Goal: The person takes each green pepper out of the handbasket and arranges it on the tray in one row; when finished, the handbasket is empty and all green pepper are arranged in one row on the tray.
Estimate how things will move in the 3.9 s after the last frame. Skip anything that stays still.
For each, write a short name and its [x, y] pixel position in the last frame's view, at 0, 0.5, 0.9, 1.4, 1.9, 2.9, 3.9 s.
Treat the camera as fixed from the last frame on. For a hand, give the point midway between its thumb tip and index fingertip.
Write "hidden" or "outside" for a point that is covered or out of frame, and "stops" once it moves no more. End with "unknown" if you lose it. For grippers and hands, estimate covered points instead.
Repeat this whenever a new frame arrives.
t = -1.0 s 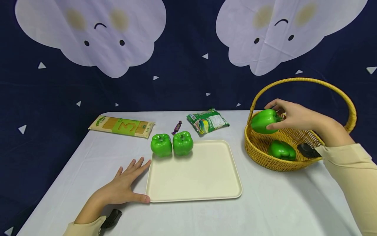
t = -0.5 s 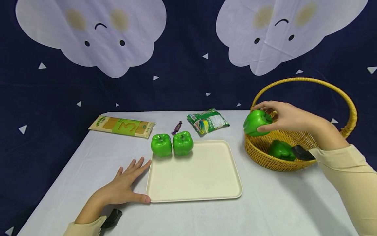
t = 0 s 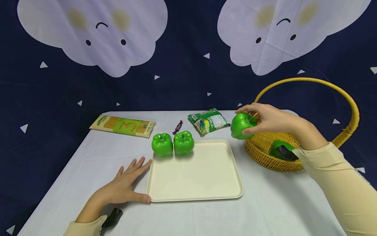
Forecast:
green bell pepper: [243, 126] [227, 131] [219, 134] [212, 137] [207, 140] stops
right hand: [240, 124] [223, 130] [216, 132] [209, 135] [204, 139] [201, 140] [225, 133]

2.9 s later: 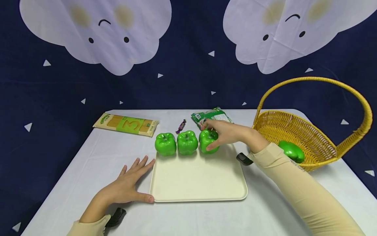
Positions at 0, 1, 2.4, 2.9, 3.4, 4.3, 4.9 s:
green bell pepper: [291, 152] hidden [292, 153] [290, 152] [282, 148] [279, 147] [279, 138]
right hand: [205, 140] [229, 133] [284, 149] [281, 150] [279, 142] [281, 148] [277, 141]

